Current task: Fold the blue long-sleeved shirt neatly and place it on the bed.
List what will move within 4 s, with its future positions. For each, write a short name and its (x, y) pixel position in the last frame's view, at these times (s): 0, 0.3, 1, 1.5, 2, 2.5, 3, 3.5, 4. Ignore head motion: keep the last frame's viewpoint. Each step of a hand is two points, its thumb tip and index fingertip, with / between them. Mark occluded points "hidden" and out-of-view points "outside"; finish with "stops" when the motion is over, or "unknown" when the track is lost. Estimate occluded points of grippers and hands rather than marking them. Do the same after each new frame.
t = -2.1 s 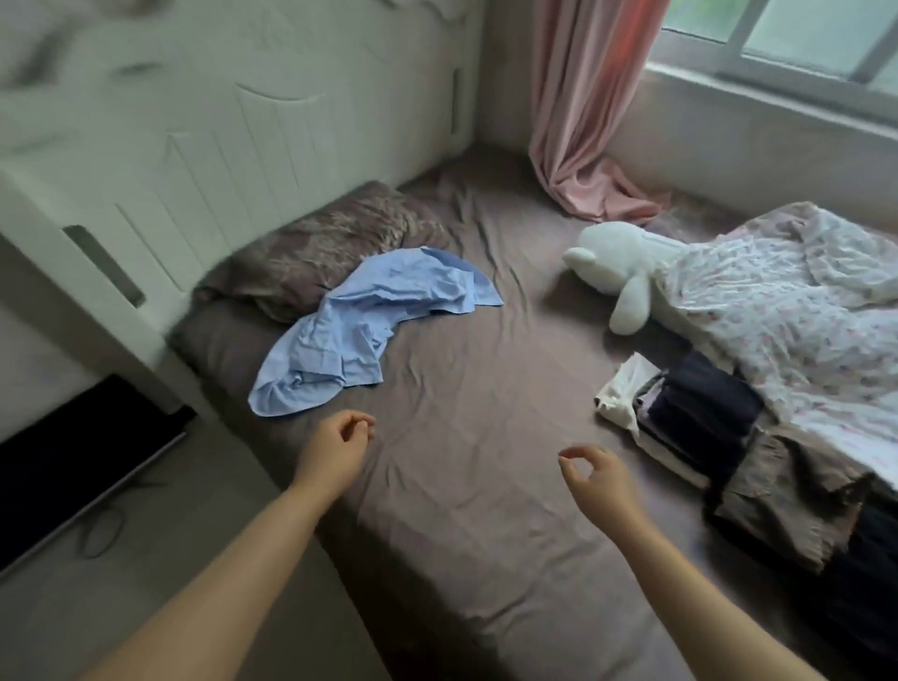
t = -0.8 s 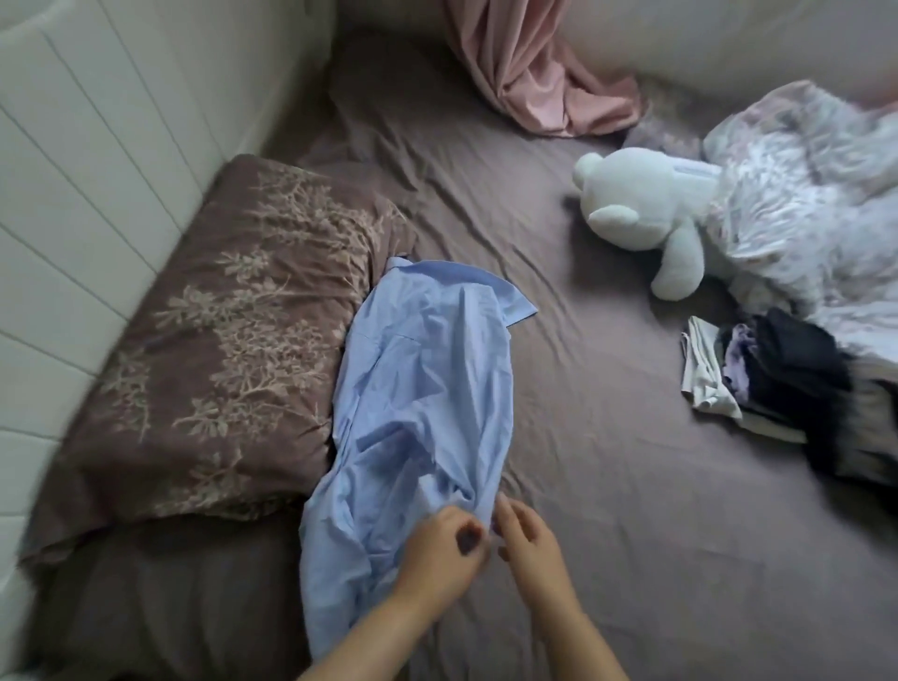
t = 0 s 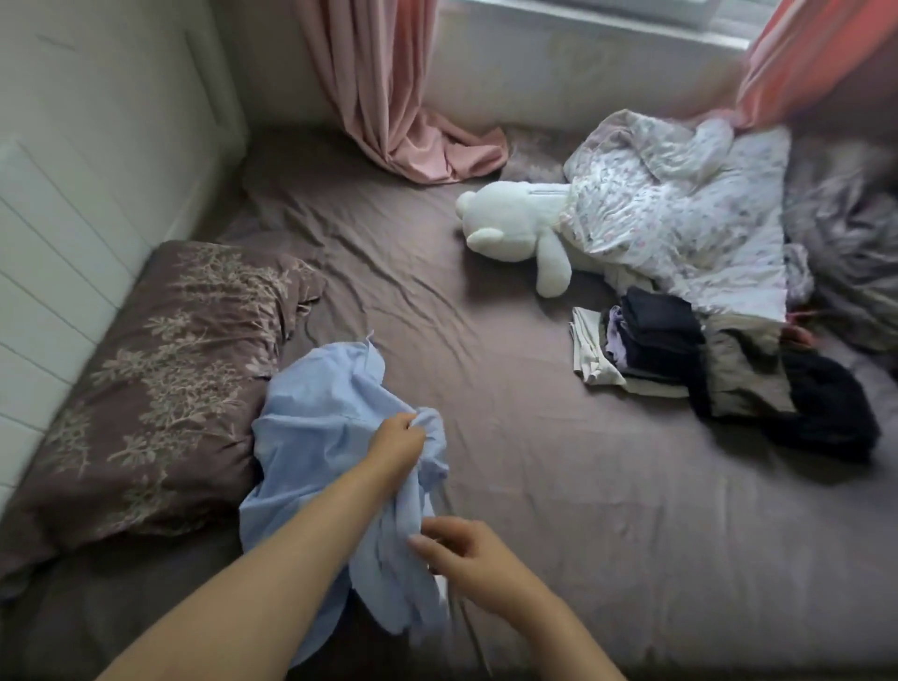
blue long-sleeved shirt: (344, 456) (510, 510) (703, 497) (651, 431) (604, 467) (586, 487) (592, 501) (576, 507) (567, 413)
left hand: (414, 425)/(427, 442) (578, 414)/(612, 409) outside/(833, 351) (827, 208)/(812, 238) (673, 201)/(687, 225) (710, 397)/(675, 390) (767, 410)/(706, 338) (799, 228)/(790, 190) outside
right hand: (403, 539)/(401, 552) (632, 463)/(628, 479) (875, 351)/(827, 334) (842, 298)/(847, 305) (775, 289)/(743, 329) (706, 303)/(725, 318) (727, 317)/(715, 327) (664, 397)/(685, 324) (864, 227)/(804, 216)

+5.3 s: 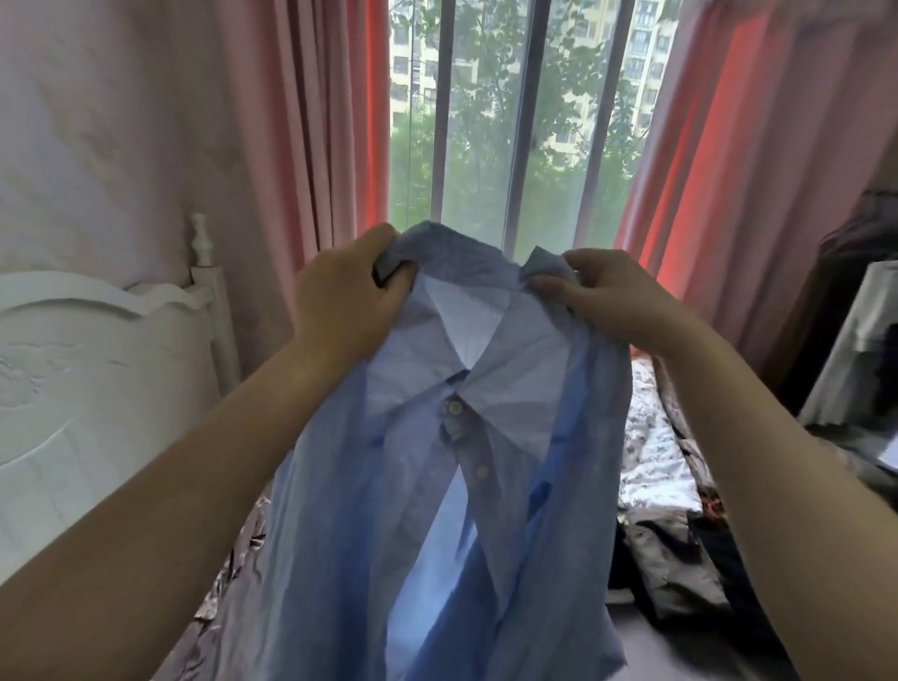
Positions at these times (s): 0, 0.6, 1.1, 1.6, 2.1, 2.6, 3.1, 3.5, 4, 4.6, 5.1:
blue long-sleeved shirt: (449, 541) (434, 632) (421, 623) (423, 643) (423, 650) (423, 646) (416, 650) (418, 646) (423, 644) (418, 644) (416, 637)
left hand: (404, 255)/(388, 270) (414, 471)/(406, 474) (392, 510)/(391, 503) (417, 569)/(414, 569) (408, 571)/(409, 574) (413, 558)/(416, 558) (408, 569)/(414, 565) (422, 567)/(421, 567) (415, 572)/(415, 572) (412, 568)/(412, 564) (413, 574)/(410, 564)
right hand: (526, 278)/(532, 290) (482, 479)/(484, 485) (453, 518)/(456, 493) (427, 564)/(427, 566) (427, 565)/(427, 568) (426, 563)/(423, 565) (426, 564)/(426, 567) (425, 566)/(423, 568) (421, 569)/(418, 572) (421, 561)/(419, 569) (418, 570)/(412, 577)

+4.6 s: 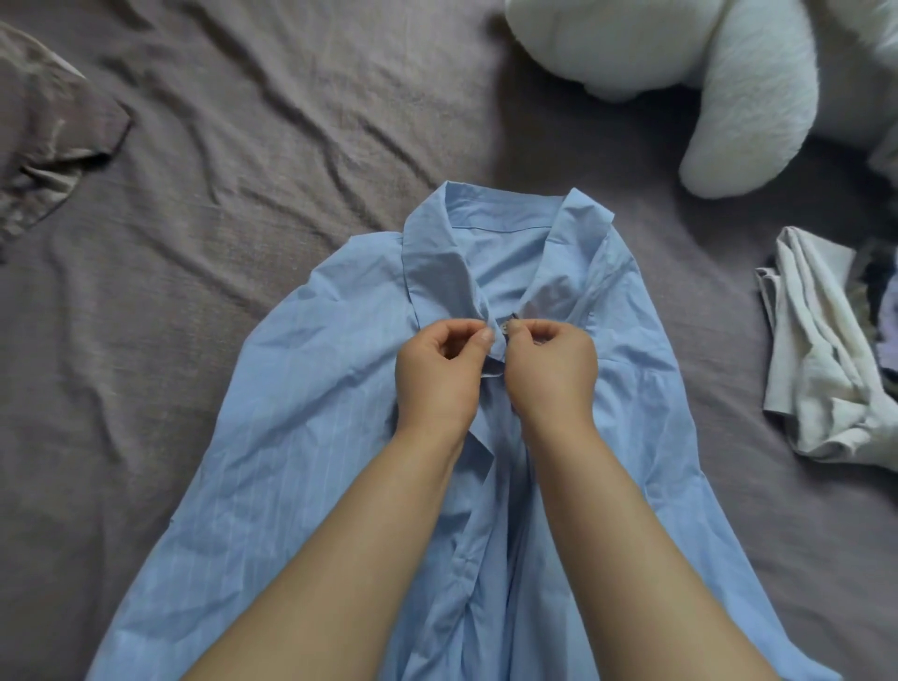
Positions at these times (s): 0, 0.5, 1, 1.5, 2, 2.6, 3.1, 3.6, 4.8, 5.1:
blue long-sleeved shirt: (480, 527) (480, 533) (478, 534) (482, 533) (477, 535) (468, 537) (482, 553) (484, 565) (485, 605) (481, 607)
left hand: (486, 331)/(489, 322) (486, 351)/(484, 326) (480, 354)/(478, 335) (487, 360)/(482, 330) (481, 348)/(476, 335) (496, 344)/(496, 352) (470, 387)/(464, 372) (478, 382)/(493, 355) (482, 393)/(504, 381) (481, 394)/(502, 383)
right hand: (513, 313)/(503, 327) (504, 340)/(485, 361) (492, 351)/(481, 362) (481, 339)/(468, 360) (487, 342)/(471, 369) (510, 337)/(502, 340) (503, 383)/(497, 372) (502, 379)/(500, 372) (502, 383)/(494, 381) (500, 388)/(491, 383)

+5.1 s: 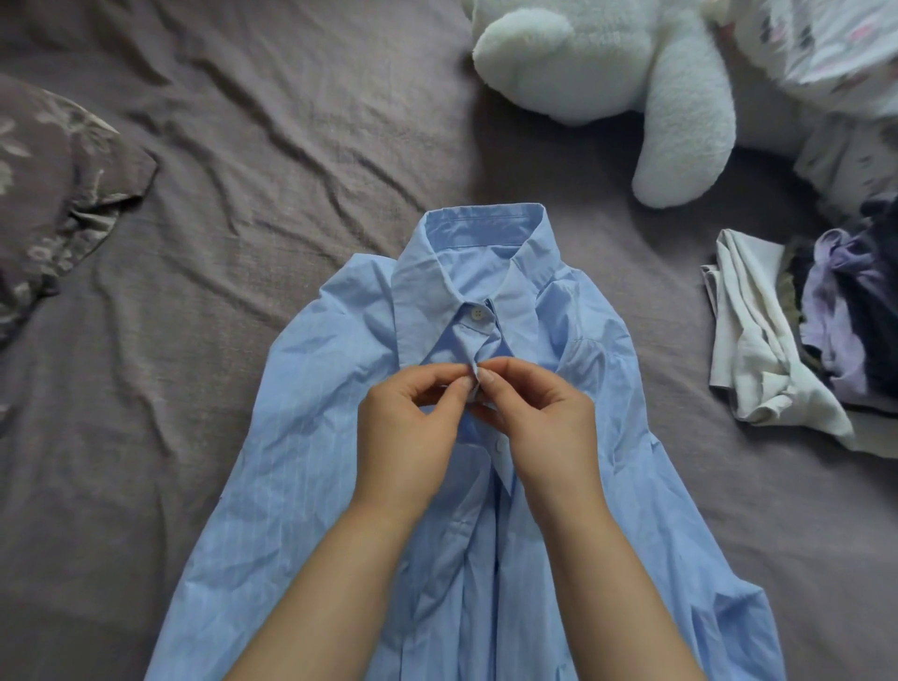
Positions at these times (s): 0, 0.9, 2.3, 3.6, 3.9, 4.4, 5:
blue long-sleeved shirt: (473, 541) (478, 538) (488, 541) (491, 544) (492, 548) (495, 552) (469, 548)
left hand: (466, 380)/(481, 369) (472, 369)/(481, 375) (478, 461)/(467, 441) (472, 467)/(493, 453) (495, 451)/(500, 454) (487, 451)/(495, 452) (462, 451)/(472, 452)
right hand: (482, 375)/(474, 371) (488, 379)/(487, 374) (486, 448)/(488, 454) (490, 449)/(484, 448) (504, 447)/(496, 446) (494, 442)/(492, 446) (497, 450)/(501, 449)

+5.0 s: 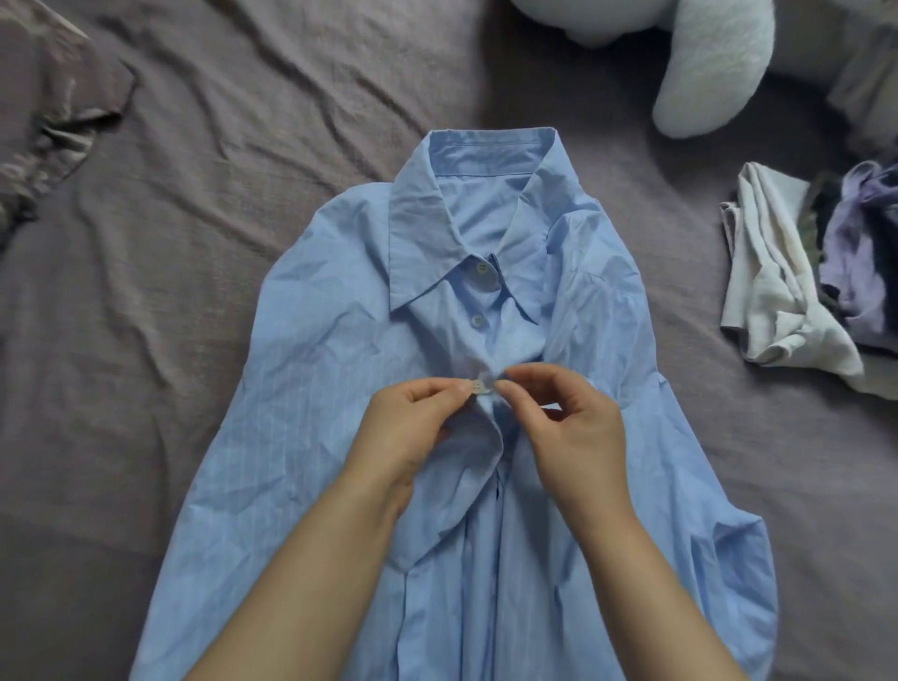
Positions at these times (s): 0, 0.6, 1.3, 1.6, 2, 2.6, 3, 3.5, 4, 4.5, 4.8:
blue long-sleeved shirt: (474, 475) (494, 453) (495, 499) (505, 531) (499, 534) (496, 499) (491, 489) (490, 493) (496, 501) (500, 508) (501, 512)
left hand: (467, 383)/(478, 383) (503, 477)/(506, 473) (491, 491)/(504, 483) (491, 503)/(512, 498) (490, 494)/(510, 482) (504, 500)/(515, 492) (496, 500)/(504, 480) (488, 486)/(500, 490) (480, 491)/(486, 497) (497, 503)/(507, 514) (491, 503)/(501, 523)
right hand: (504, 380)/(508, 377) (525, 469)/(522, 465) (511, 495)/(508, 492) (515, 500)/(511, 495) (514, 494)/(503, 484) (511, 487)/(497, 489) (509, 481)/(497, 484) (515, 486)/(496, 469) (504, 496)/(495, 496) (532, 508)/(511, 508) (523, 510)/(507, 510)

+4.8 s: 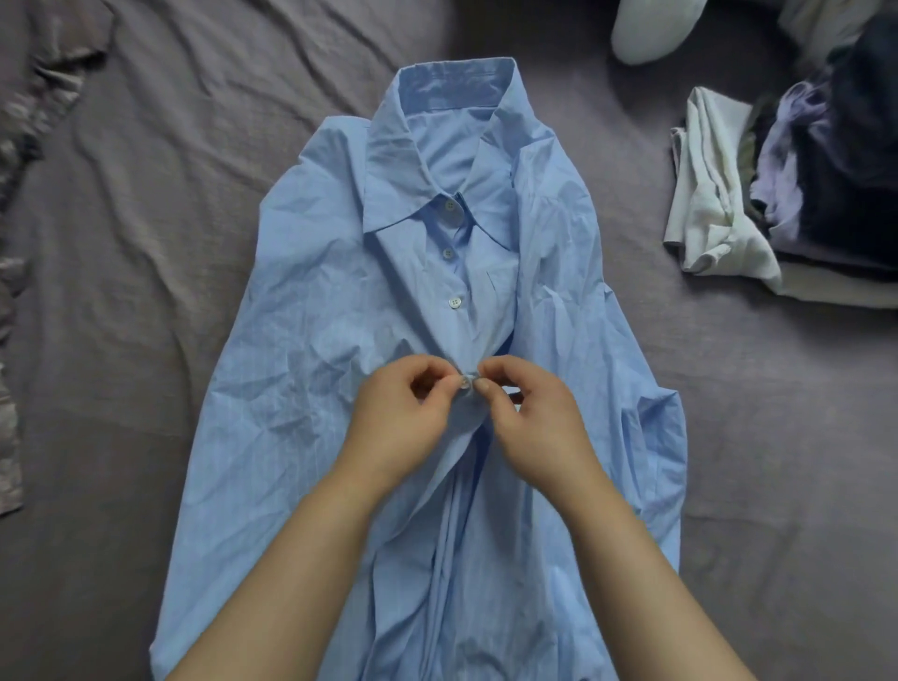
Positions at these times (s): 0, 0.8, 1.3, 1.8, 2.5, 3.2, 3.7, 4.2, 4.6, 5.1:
blue long-sleeved shirt: (460, 379) (449, 391) (443, 400) (435, 406) (427, 432) (422, 434) (422, 438) (423, 441) (417, 431) (416, 429)
left hand: (452, 373)/(460, 386) (430, 428)/(436, 422) (416, 468)/(421, 459) (399, 472)/(403, 462) (428, 478)/(436, 467) (429, 503)/(455, 475) (436, 490)/(450, 495) (437, 499)/(440, 508) (417, 479)/(423, 494) (411, 468)/(415, 481)
right hand: (478, 378)/(465, 378) (565, 488)/(562, 480) (449, 452)/(451, 443) (441, 435)/(438, 431) (456, 479)/(452, 483) (456, 478)/(438, 480) (450, 494)/(428, 494) (451, 491)/(429, 495) (442, 465)/(428, 473) (430, 471)/(421, 488)

